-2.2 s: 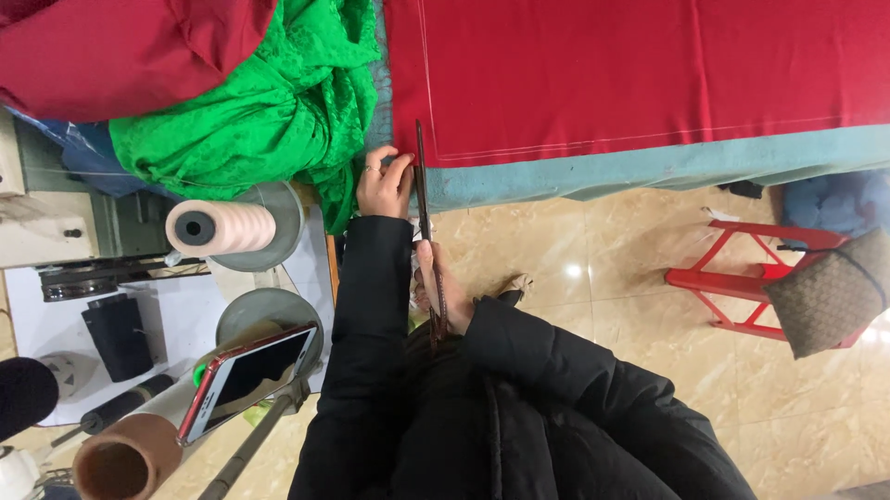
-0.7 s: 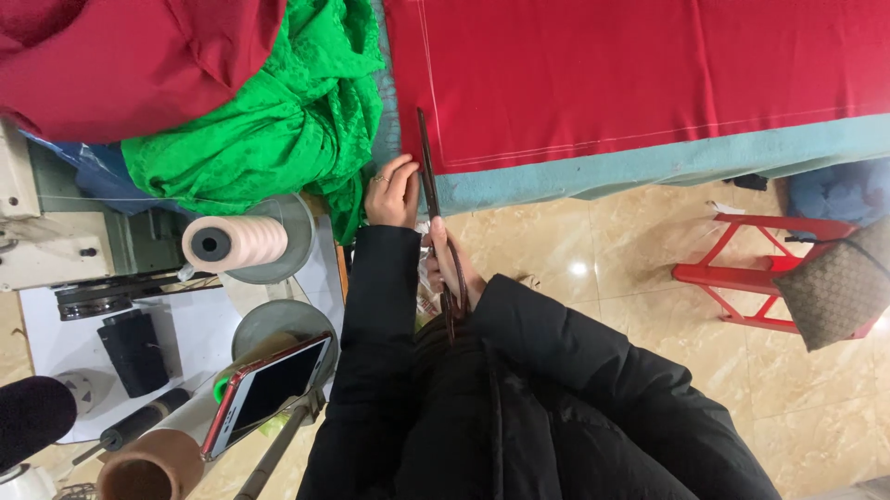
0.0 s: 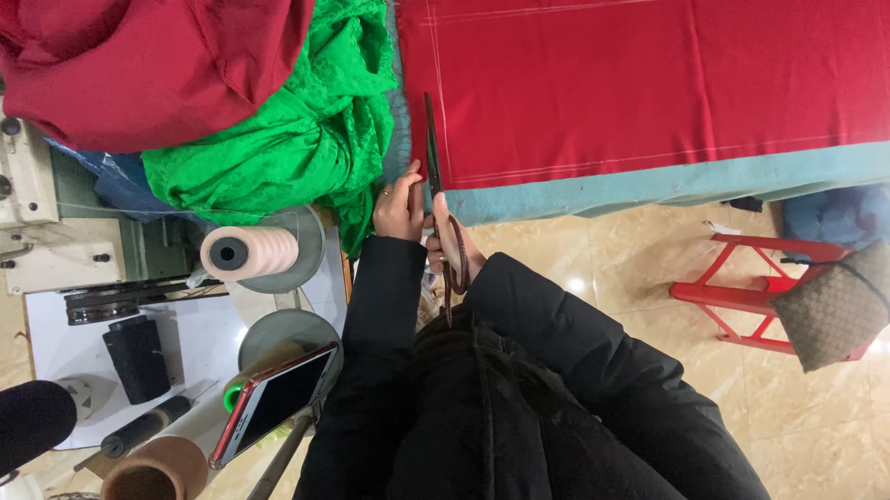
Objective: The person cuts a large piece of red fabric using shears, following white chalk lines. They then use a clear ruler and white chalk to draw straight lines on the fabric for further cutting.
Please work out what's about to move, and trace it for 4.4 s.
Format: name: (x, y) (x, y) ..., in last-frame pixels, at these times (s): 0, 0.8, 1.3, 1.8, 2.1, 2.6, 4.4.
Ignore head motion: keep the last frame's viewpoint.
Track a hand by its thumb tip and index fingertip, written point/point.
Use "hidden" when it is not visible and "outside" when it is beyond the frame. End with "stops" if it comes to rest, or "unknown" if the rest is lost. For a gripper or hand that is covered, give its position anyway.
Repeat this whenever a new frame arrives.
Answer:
large metal tailor's shears: (438, 203) (436, 171) (436, 148) (436, 133) (435, 122) (433, 107) (641, 247)
narrow red fabric strip: (416, 104) (416, 111) (415, 101) (415, 93) (414, 84) (413, 76) (391, 283)
left hand: (417, 184)/(422, 181) (417, 185)/(419, 181) (415, 185)/(417, 181) (414, 186)/(417, 182) (413, 186)/(416, 183) (412, 185)/(416, 182) (387, 294)/(382, 293)
right hand: (438, 194)/(423, 226) (436, 156)/(421, 194) (437, 131)/(420, 172) (437, 119)/(421, 156) (434, 107)/(421, 148) (431, 94)/(419, 133) (649, 259)/(608, 260)

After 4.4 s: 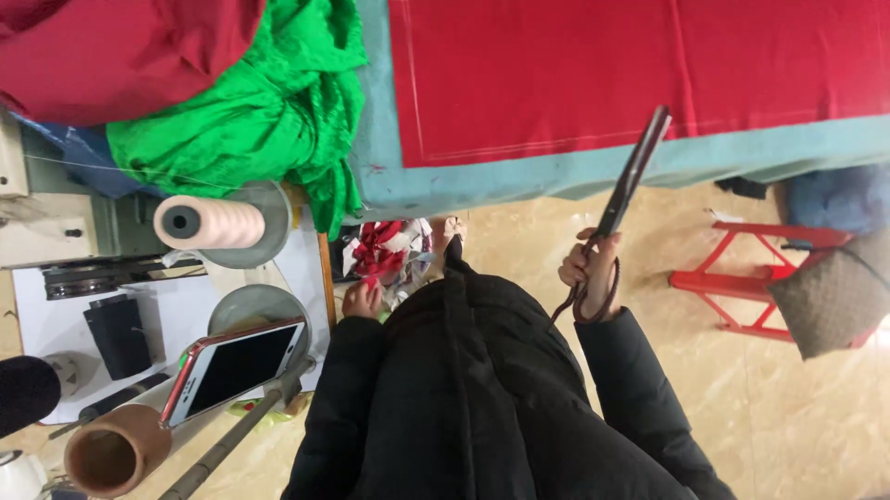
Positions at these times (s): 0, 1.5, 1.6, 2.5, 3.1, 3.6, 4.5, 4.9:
large metal tailor's shears: (612, 222) (825, 334) (835, 331) outside outside outside outside outside
left hand: (368, 277)/(364, 276) (801, 237)/(799, 233) (825, 233)/(821, 229) outside outside outside outside (849, 102)/(840, 89)
right hand: (619, 234)/(580, 236) (879, 341)/(830, 323) (889, 338)/(839, 320) outside outside unknown

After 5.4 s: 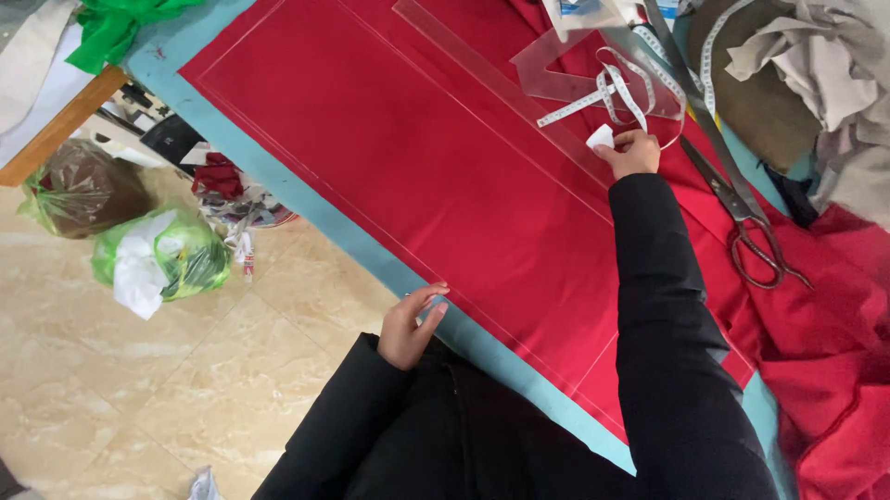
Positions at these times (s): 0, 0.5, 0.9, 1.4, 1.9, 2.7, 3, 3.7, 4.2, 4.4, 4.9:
white tailor's chalk: (601, 137) (604, 171) (600, 172) (650, 337) (720, 405) (779, 468) stops
long clear straight ruler: (535, 122) (535, 122) (549, 121) (558, 273) (591, 339) (605, 336) (602, 332) (606, 334) stops
left hand: (446, 305)/(449, 291) (467, 300)/(474, 287) (470, 304)/(477, 289) (523, 325)/(529, 313) (623, 418)/(648, 389) (644, 413)/(656, 377) (642, 409)/(654, 374) (646, 418)/(657, 376) (638, 418)/(653, 374) (635, 416)/(652, 376) (642, 439)/(679, 395)
right hand: (596, 146)/(617, 139) (595, 181)/(614, 179) (597, 179)/(615, 176) (643, 339)/(645, 348) (703, 406)/(710, 416) (765, 467)/(761, 472) (764, 466)/(756, 470) stops

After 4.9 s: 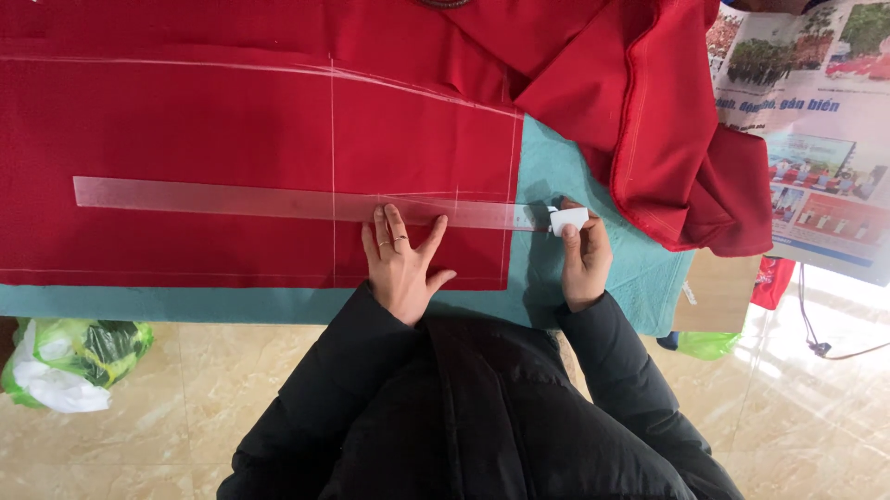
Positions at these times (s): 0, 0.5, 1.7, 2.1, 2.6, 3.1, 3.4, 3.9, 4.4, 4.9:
chalk-marked red fabric panel: (170, 167) (170, 167) (170, 167) (170, 167) (170, 167) (200, 155) (198, 155) (198, 202) (195, 207) (191, 208)
white tailor's chalk: (569, 219) (568, 217) (560, 223) (559, 223) (543, 193) (408, 85) (402, 99) (445, 158) (445, 236) (447, 243)
left hand: (451, 274)/(441, 213) (493, 291)/(512, 251) (448, 268)/(430, 217) (450, 269)/(442, 216) (460, 263)/(444, 218) (467, 264)/(446, 214) (470, 260)/(448, 211) (475, 262)/(450, 223) (474, 265)/(449, 235) (462, 276)/(437, 256)
right hand: (567, 226)/(565, 233) (567, 224)/(568, 233) (562, 228)/(566, 235) (562, 229)/(564, 234) (542, 197)/(550, 201) (417, 91)/(423, 81) (410, 109)/(426, 109) (448, 162)/(464, 162) (448, 239)/(458, 230) (447, 244)/(443, 225)

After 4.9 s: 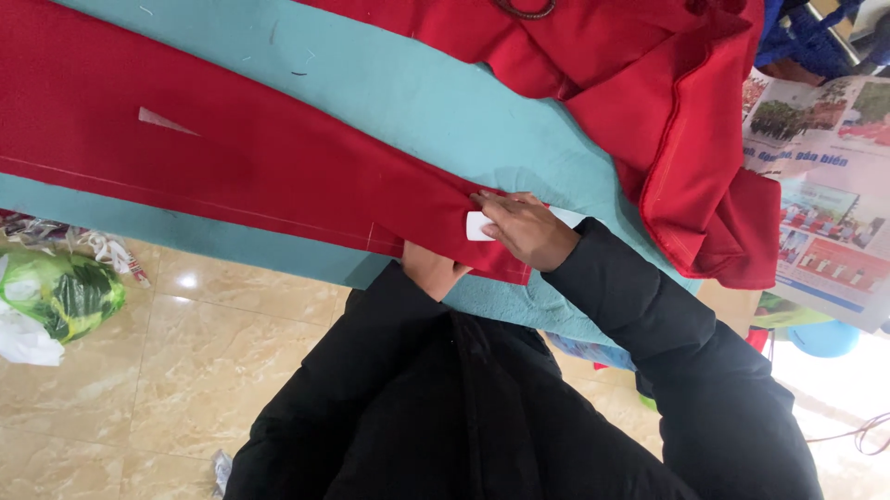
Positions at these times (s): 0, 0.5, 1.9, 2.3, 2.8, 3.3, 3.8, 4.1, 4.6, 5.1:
chalk-marked red fabric panel: (229, 156) (229, 150) (228, 153) (228, 153) (228, 153) (228, 153) (230, 143) (213, 123) (148, 76) (139, 70)
white tailor's chalk: (480, 226) (482, 227) (432, 156) (476, 172) (581, 203) (582, 235) (576, 253) (528, 270) (446, 304) (429, 310)
left hand: (482, 266)/(461, 243) (468, 179)/(451, 148) (485, 259)/(481, 203) (485, 256)/(482, 204) (485, 256)/(484, 203) (396, 224)/(411, 203) (392, 196)/(386, 193) (432, 43)/(432, 32) (457, 148)/(462, 141) (454, 177)/(464, 142)
right hand: (481, 226)/(478, 211) (483, 228)/(475, 204) (432, 158)/(422, 145) (475, 173)/(468, 169) (576, 202)/(571, 197) (577, 238)/(581, 224) (576, 254)/(582, 241) (532, 274)/(535, 264) (445, 304)/(453, 301) (427, 312)/(447, 302)

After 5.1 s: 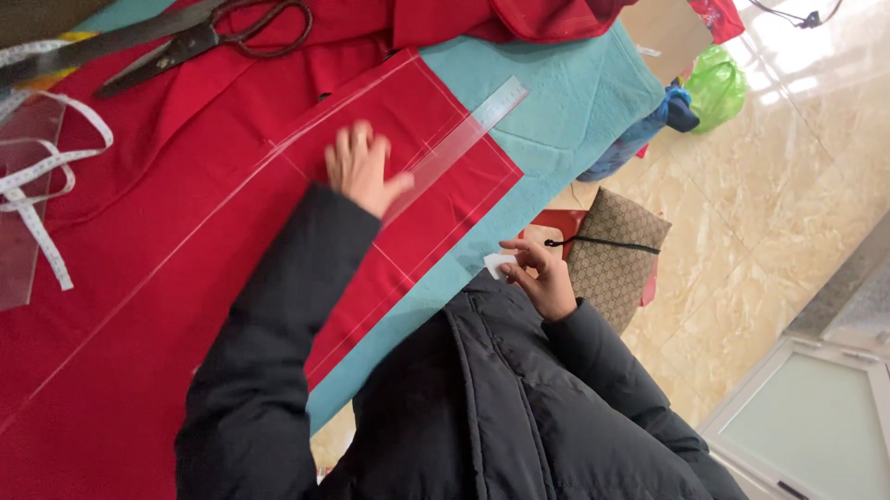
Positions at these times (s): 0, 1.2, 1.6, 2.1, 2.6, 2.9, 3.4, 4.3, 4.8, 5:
chalk-marked red fabric panel: (188, 361) (181, 369) (181, 369) (183, 363) (188, 365) (187, 367) (193, 359) (206, 356) stops
white tailor's chalk: (498, 264) (506, 288) (513, 200) (478, 158) (450, 183) (443, 134) (509, 195) (503, 273) (468, 315) (474, 277)
long clear straight ruler: (364, 233) (469, 225) (472, 228) (473, 224) (478, 223) (481, 222) (485, 225) (473, 236) (431, 265) (428, 265)
left hand: (403, 177)/(380, 151) (462, 215)/(424, 158) (466, 212)/(428, 153) (437, 173)/(424, 154) (418, 169)/(431, 153) (416, 169)/(427, 156) (417, 169)/(425, 154) (427, 220)/(393, 187) (403, 240)/(367, 201) (401, 241)/(368, 199)
right hand: (498, 267)/(500, 245) (509, 281)/(514, 280) (515, 191)/(527, 190) (477, 152)/(488, 153) (450, 173)/(457, 169) (443, 132)/(441, 122) (505, 194)/(503, 185) (504, 270)/(508, 268) (470, 308)/(476, 304) (472, 275)/(478, 269)

